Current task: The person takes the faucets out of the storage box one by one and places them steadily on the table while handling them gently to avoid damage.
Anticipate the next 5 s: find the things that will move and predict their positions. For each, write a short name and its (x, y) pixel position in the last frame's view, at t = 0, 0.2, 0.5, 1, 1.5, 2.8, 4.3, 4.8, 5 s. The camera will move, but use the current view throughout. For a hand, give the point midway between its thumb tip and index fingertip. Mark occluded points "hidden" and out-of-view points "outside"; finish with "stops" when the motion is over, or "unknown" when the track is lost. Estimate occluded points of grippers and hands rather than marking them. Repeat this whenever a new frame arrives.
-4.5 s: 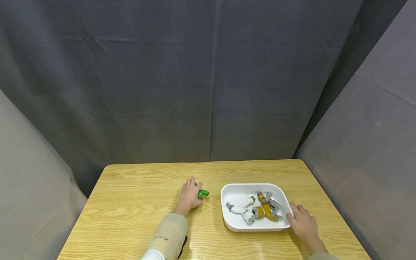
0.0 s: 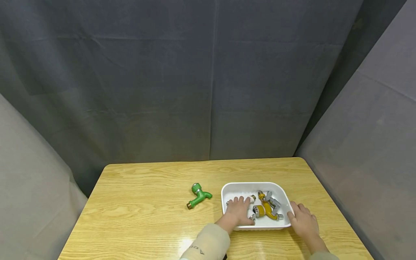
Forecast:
white faucet: (248, 204) (248, 204) (248, 204) (248, 204) (248, 202) (242, 193) (177, 189) (175, 192) (173, 192)
left hand: (257, 209) (255, 208) (255, 208) (254, 209) (256, 207) (250, 192) (188, 187) (186, 189) (185, 190)

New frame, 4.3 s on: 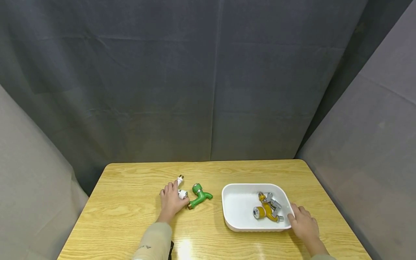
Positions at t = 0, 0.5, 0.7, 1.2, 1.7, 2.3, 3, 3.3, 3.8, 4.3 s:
white faucet: (178, 189) (175, 192) (174, 192) (173, 194) stops
left hand: (189, 187) (186, 189) (186, 190) (185, 190) (184, 190) (189, 186) (227, 182) (241, 185) (256, 194) (266, 205)

